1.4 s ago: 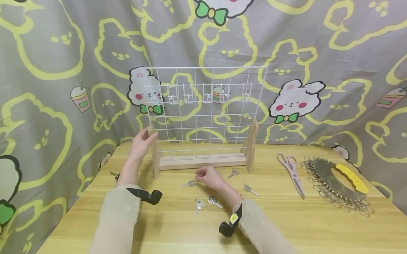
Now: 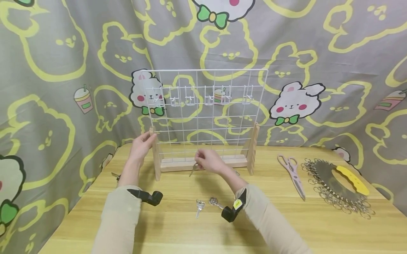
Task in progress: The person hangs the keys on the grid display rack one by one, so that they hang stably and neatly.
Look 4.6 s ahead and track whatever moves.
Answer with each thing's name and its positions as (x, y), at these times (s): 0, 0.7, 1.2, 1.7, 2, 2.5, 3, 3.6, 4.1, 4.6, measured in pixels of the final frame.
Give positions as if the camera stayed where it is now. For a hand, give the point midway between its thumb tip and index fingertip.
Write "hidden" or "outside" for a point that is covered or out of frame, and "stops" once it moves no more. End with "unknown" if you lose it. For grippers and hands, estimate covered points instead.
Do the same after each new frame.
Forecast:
small silver key: (193, 169) (173, 134) (154, 117) (152, 110) stops
right hand: (196, 162) (171, 128) (153, 109) (152, 101) (153, 100) (154, 102) (155, 99) (184, 117) (203, 154) (204, 187)

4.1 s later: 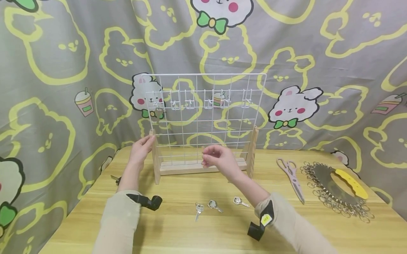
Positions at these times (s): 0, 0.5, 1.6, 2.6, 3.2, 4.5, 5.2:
small silver key: (198, 211) (198, 211) (197, 203) (192, 147) (177, 122) (173, 116) (175, 116)
right hand: (203, 157) (203, 189) (198, 197) (191, 136) (176, 114) (173, 106) (178, 114)

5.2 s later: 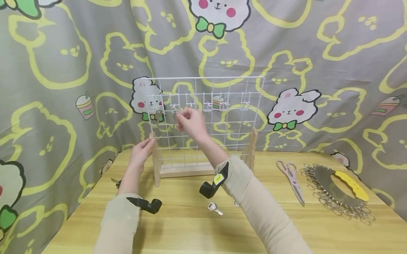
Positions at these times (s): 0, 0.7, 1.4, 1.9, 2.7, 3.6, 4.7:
small silver key: (215, 209) (215, 209) (215, 209) (215, 209) (213, 208) (217, 205) (209, 173)
right hand: (177, 116) (196, 143) (213, 172) (214, 199) (214, 213) (217, 200) (211, 164)

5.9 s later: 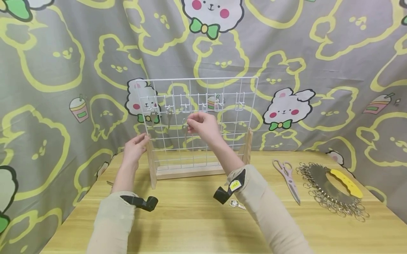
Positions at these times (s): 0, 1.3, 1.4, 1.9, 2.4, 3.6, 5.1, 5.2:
small silver key: (186, 131) (184, 121) (184, 121) (185, 122) (186, 121) stops
right hand: (187, 121) (188, 109) (188, 108) (189, 108) (188, 110) (226, 153) (232, 179) (232, 179)

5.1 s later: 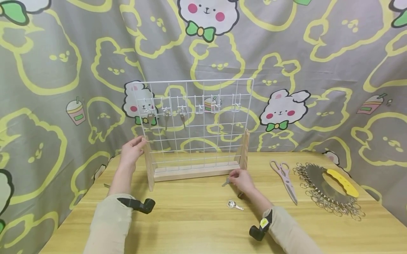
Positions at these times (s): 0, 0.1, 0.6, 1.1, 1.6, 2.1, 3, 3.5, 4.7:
small silver key: (227, 182) (227, 182) (226, 184) (227, 182) (227, 168) (215, 154) (202, 129) (203, 121) (201, 119)
right hand: (230, 180) (230, 180) (230, 180) (230, 176) (227, 161) (215, 145) (203, 120) (202, 112) (210, 131)

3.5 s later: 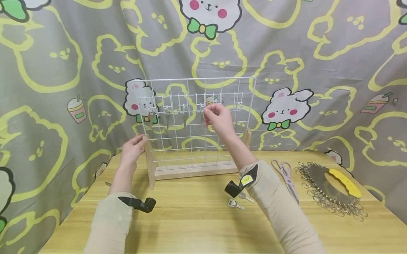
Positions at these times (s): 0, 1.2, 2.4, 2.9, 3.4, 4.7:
small silver key: (245, 197) (245, 197) (245, 197) (245, 197) (246, 196) (245, 168)
right hand: (204, 110) (211, 130) (245, 184) (242, 191) (242, 193) (247, 158)

